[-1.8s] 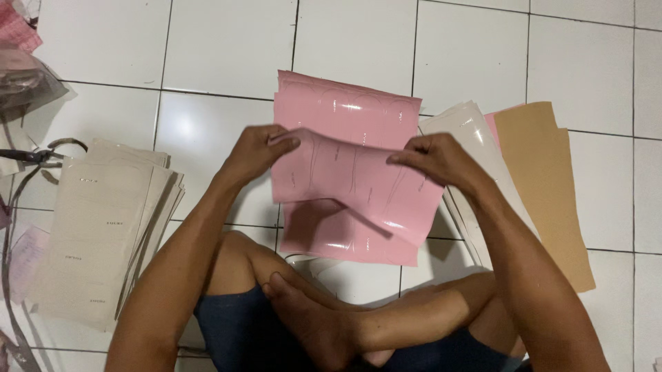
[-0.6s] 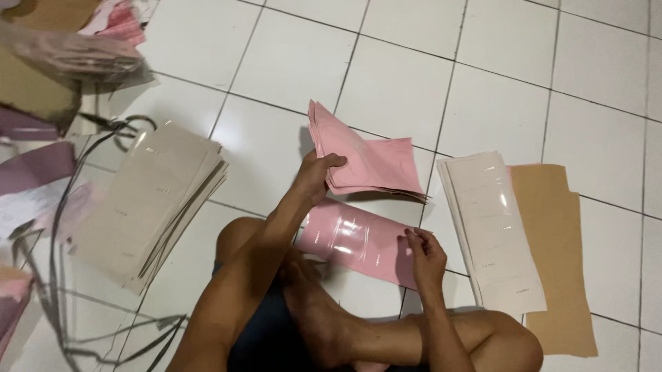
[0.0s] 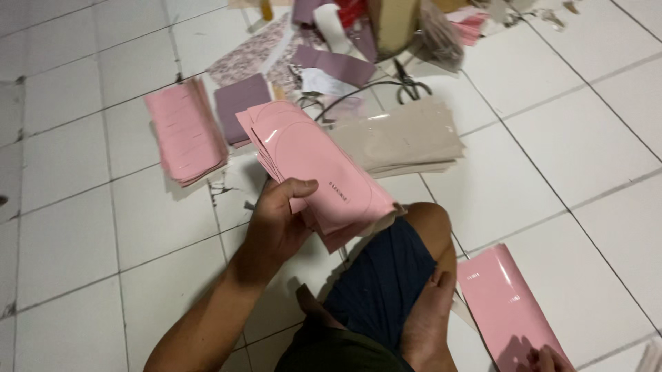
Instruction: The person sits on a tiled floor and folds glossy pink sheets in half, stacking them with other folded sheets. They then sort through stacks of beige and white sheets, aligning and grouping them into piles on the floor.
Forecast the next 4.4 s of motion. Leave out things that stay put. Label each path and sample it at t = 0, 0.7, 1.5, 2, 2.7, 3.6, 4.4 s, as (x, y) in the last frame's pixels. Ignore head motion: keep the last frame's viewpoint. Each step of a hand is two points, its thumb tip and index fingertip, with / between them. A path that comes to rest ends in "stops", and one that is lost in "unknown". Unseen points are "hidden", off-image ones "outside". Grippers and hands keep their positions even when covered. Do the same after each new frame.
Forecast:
stack of glossy pink sheets: (316, 174) (135, 90) hidden hidden hidden hidden hidden
short glossy pink sheet: (509, 310) (505, 303) (505, 303) (477, 295) (463, 286) (466, 288) (490, 307)
left hand: (309, 175)/(324, 166) (155, 114)/(149, 114) (411, 182)/(415, 180) (451, 247)/(445, 225) (444, 234)/(443, 233) (449, 239)/(444, 239) (502, 280)/(502, 288)
right hand: (434, 288)/(439, 281) (432, 290)/(438, 284) outside (502, 358)/outside outside outside outside

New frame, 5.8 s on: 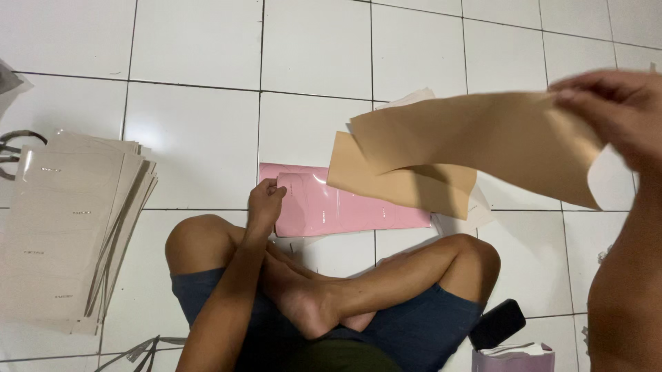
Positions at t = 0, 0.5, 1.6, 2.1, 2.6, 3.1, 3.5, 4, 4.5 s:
large pink sheet with tan backing: (481, 136) (354, 126) (286, 104) stops
long pink sheet with tan backing: (401, 181) (401, 181) (407, 178) (403, 179) (415, 188) (376, 218) (387, 250) (368, 234) (368, 234)
medium glossy pink sheet: (352, 207) (339, 205) (345, 210) (348, 209) (333, 207) (348, 202) (348, 202) (349, 201) (314, 179)
left hand: (285, 187)/(284, 183) (272, 140)/(265, 120) (293, 198)/(292, 173) (285, 182)/(288, 175) (273, 174)/(270, 172) (334, 228)/(329, 196) (332, 285)/(346, 269) (291, 199)/(294, 192) (232, 154)/(239, 159)
right hand: (563, 85)/(553, 86) (277, 80)/(279, 73) (367, 167)/(377, 147) (374, 161)/(385, 159) (421, 211)/(413, 201) (373, 247)/(369, 229) (371, 286)/(365, 262) (348, 209)/(341, 171) (395, 174)/(395, 173)

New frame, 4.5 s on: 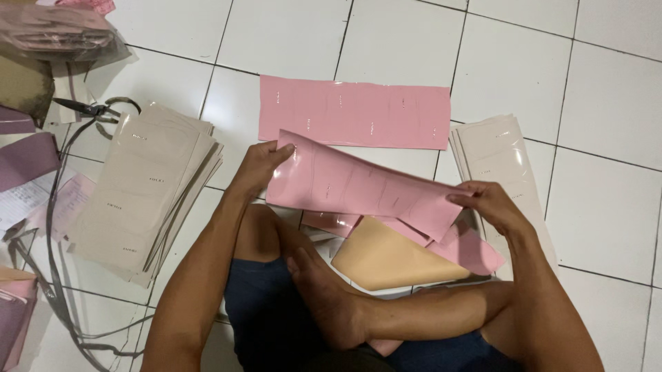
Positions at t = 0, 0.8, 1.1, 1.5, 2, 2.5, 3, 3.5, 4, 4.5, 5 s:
short glossy pink sheet: (336, 221) (336, 221) (336, 221) (336, 221) (336, 221) (336, 221) (336, 221) (336, 221) (336, 221) (388, 234) (503, 361)
medium glossy pink sheet: (364, 188) (352, 124) (354, 123) (353, 135) (347, 156) (350, 168) (346, 175) (346, 178) (346, 177) (340, 174) (340, 174)
left hand: (291, 149)/(296, 154) (278, 130)/(275, 126) (283, 133)/(281, 127) (271, 140)/(272, 135) (269, 164)/(265, 154) (267, 166)/(267, 166) (277, 172)/(270, 167) (277, 171)/(268, 167) (274, 167)/(269, 162) (320, 215)/(324, 192) (319, 218)/(325, 185)
right hand: (450, 198)/(450, 197) (417, 144)/(417, 151) (424, 139)/(419, 147) (432, 156)/(427, 164) (424, 188)/(418, 190) (440, 195)/(431, 198) (397, 184)/(401, 173) (334, 158)/(352, 133) (422, 175)/(446, 159) (416, 222)/(434, 208) (522, 223)/(522, 215)

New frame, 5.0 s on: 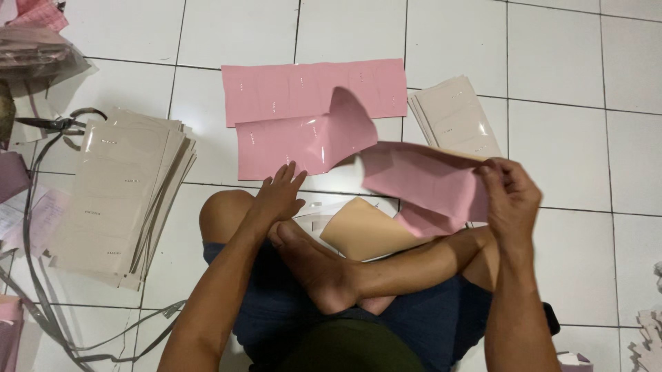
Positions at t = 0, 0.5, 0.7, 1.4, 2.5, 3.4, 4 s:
short glossy pink sheet: (426, 184) (389, 176) (330, 140) (322, 167) (320, 162) (305, 71) (305, 71)
medium glossy pink sheet: (308, 143) (308, 143) (308, 143) (308, 143) (308, 143) (335, 158) (333, 164)
left hand: (302, 204)/(304, 172) (310, 207)/(314, 181) (308, 182)/(301, 156) (285, 170)/(274, 158) (271, 160)/(277, 155) (276, 161)/(251, 144) (269, 167)/(245, 149)
right hand: (485, 166)/(484, 159) (486, 126)/(484, 118) (435, 114)/(432, 114) (367, 160)/(371, 157) (372, 176)/(379, 171) (403, 181)/(418, 168) (342, 193)/(346, 172)

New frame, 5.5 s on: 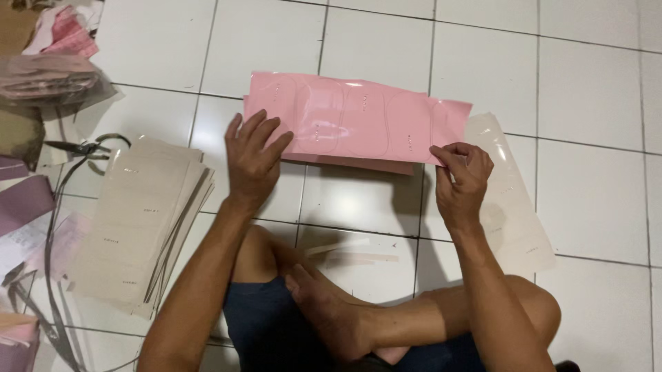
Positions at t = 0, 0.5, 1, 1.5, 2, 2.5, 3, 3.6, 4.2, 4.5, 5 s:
long pink sheet with tan backing: (359, 119) (346, 145) (342, 147) (346, 150) (354, 178) (358, 218) stops
medium glossy pink sheet: hidden (335, 108) (335, 108) (335, 108) (335, 108) (335, 108) (336, 131) (320, 170) (325, 160) (341, 134) (341, 136)
left hand: (273, 147)/(287, 138) (314, 179)/(307, 144) (319, 186)/(314, 156) (285, 160)/(264, 145) (282, 198)/(274, 177) (278, 146)/(252, 129) (279, 159)/(280, 150) (274, 208)/(280, 200) (249, 179)/(254, 168) (268, 144)/(267, 138) (266, 143)/(262, 139)
right hand: (440, 165)/(433, 152) (405, 184)/(398, 172) (375, 192)/(374, 171) (410, 179)/(432, 169) (448, 193)/(451, 189) (440, 219)/(457, 203) (400, 157)/(419, 133) (369, 153)/(362, 129) (393, 163)/(405, 163) (409, 145)/(430, 130) (324, 162)/(332, 143)

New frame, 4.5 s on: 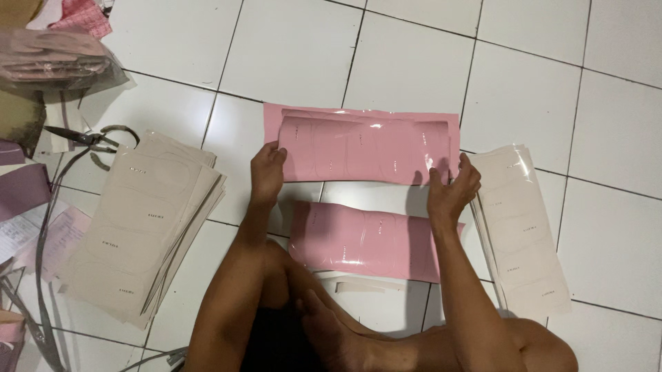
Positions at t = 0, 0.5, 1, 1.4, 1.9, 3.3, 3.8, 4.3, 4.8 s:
large pink sheet with tan backing: (362, 129) (362, 129) (362, 129) (362, 129) (362, 129) (362, 173) (339, 252) (303, 305) (303, 326)
long pink sheet with tan backing: (372, 242) (372, 242) (372, 242) (371, 240) (362, 240) (361, 193) (344, 279) (307, 325) (309, 343)
left hand: (283, 149)/(281, 142) (281, 148)/(276, 142) (308, 196)/(304, 177) (299, 204)/(299, 195) (302, 201)/(299, 195) (289, 192)/(293, 182) (246, 285)/(254, 267) (221, 327)/(227, 306) (251, 328)/(250, 302)
right hand: (431, 166)/(455, 154) (340, 175)/(349, 155) (347, 234)/(348, 214) (326, 258)/(327, 236) (424, 254)/(444, 247) (425, 193)/(427, 185) (434, 257)/(427, 243) (395, 286)/(389, 264) (380, 297)/(372, 267)

